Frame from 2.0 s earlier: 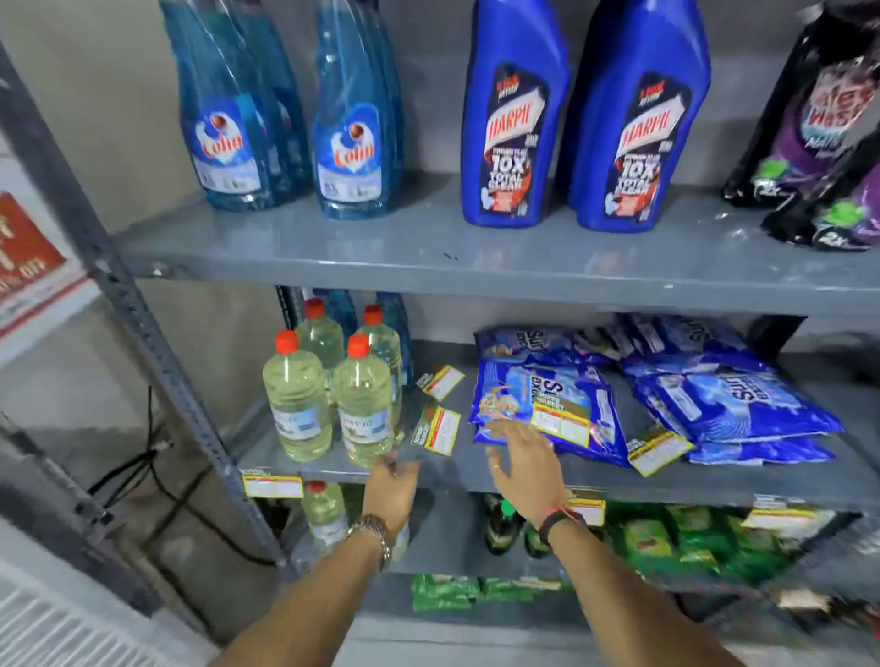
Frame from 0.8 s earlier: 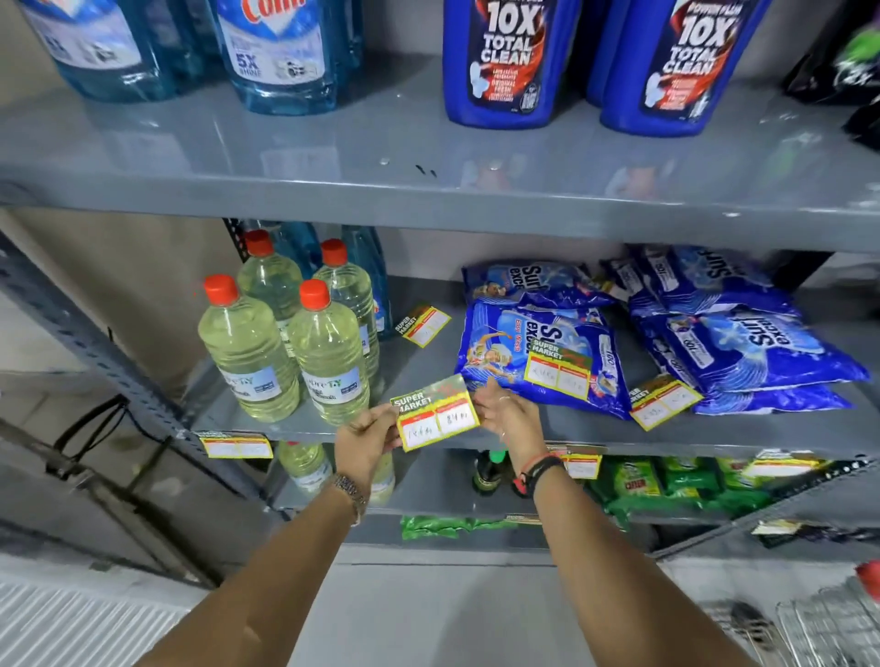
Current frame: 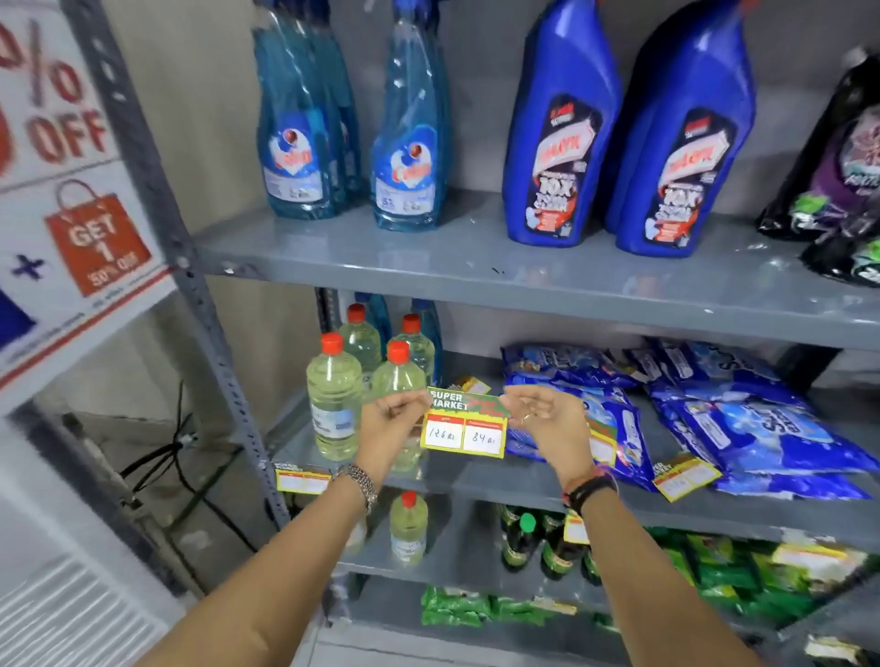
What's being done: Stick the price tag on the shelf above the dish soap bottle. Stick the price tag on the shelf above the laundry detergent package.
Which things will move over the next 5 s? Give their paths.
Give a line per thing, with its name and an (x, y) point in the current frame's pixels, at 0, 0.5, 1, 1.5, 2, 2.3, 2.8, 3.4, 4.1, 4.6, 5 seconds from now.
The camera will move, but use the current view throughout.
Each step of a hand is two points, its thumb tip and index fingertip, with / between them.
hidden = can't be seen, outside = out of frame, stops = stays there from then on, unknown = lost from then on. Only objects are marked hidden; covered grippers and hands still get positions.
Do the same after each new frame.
yellow and green price tag: (465, 424) (317, 304) (314, 291) stops
yellow and green price tag: (602, 443) (602, 443) (602, 443) (602, 443) (602, 443) (602, 443) (602, 443) (579, 431) (601, 433) (696, 290) (705, 232)
left hand: (427, 402)/(428, 396) (271, 274)/(272, 276) (271, 258)/(270, 259) (277, 255)/(266, 266) (294, 258)/(300, 245) (260, 262)/(285, 244) (451, 394)/(448, 377) (560, 403)/(551, 409) (579, 405)/(573, 409) (657, 252)/(662, 250) (665, 194)/(662, 182)
right hand: (503, 399)/(503, 392) (342, 269)/(336, 262) (344, 264)/(344, 258) (343, 269)/(346, 261) (324, 263)/(335, 241) (350, 264)/(335, 242) (532, 343)/(521, 330) (613, 428)/(614, 434) (634, 416)/(632, 420) (754, 280)/(765, 275) (760, 210)/(776, 194)

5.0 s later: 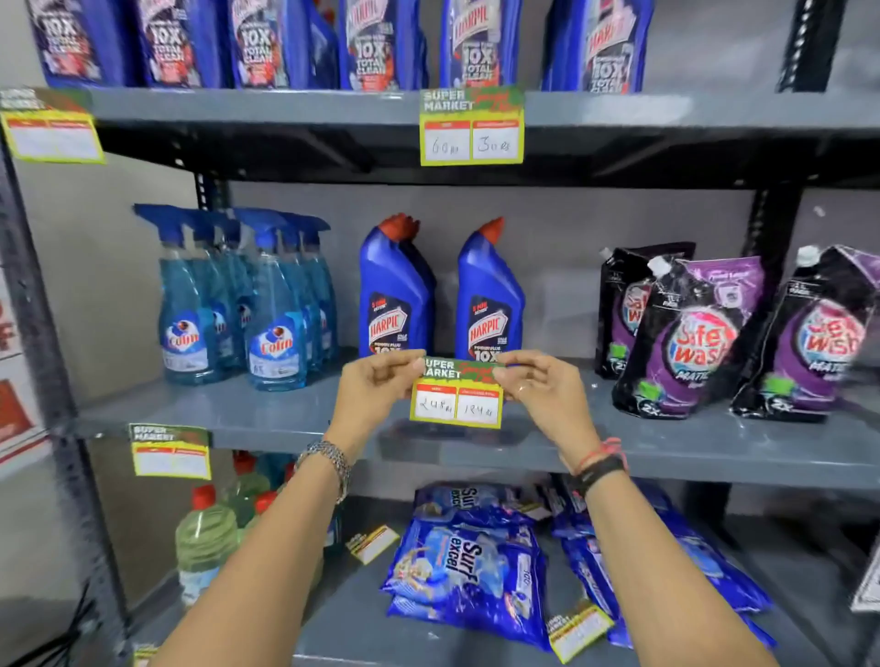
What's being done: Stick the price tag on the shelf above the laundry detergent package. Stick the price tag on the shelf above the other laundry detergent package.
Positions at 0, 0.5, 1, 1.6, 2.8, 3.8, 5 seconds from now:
yellow and green price tag: (458, 392) (434, 473) stops
yellow and green price tag: (579, 630) (579, 630) (579, 630) (579, 630) (579, 630) (589, 634) (644, 519)
left hand: (420, 367)/(424, 357) (404, 443)/(402, 439) (410, 442)/(403, 440) (420, 438)/(422, 431) outside outside (605, 491)/(607, 490)
right hand: (494, 374)/(498, 363) (469, 452)/(464, 448) (468, 452)/(466, 448) (428, 445)/(448, 426) (653, 596)/(649, 601) (623, 630)/(615, 633) (678, 491)/(662, 491)

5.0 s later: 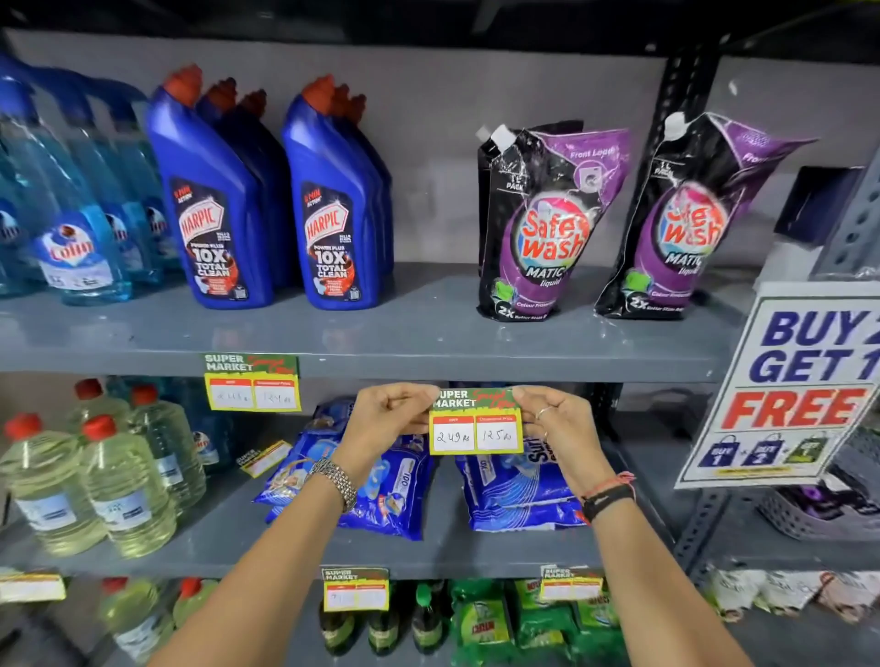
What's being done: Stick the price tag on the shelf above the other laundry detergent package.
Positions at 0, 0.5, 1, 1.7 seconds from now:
yellow and green price tag: (476, 421) (586, 402) (600, 392) (597, 389)
left hand: (434, 396)/(440, 395) (559, 372)/(558, 370) (580, 365)/(576, 364) (597, 357)/(595, 344)
right hand: (514, 392)/(503, 393) (641, 379)/(632, 377) (659, 366)/(655, 369) (612, 361)/(642, 342)

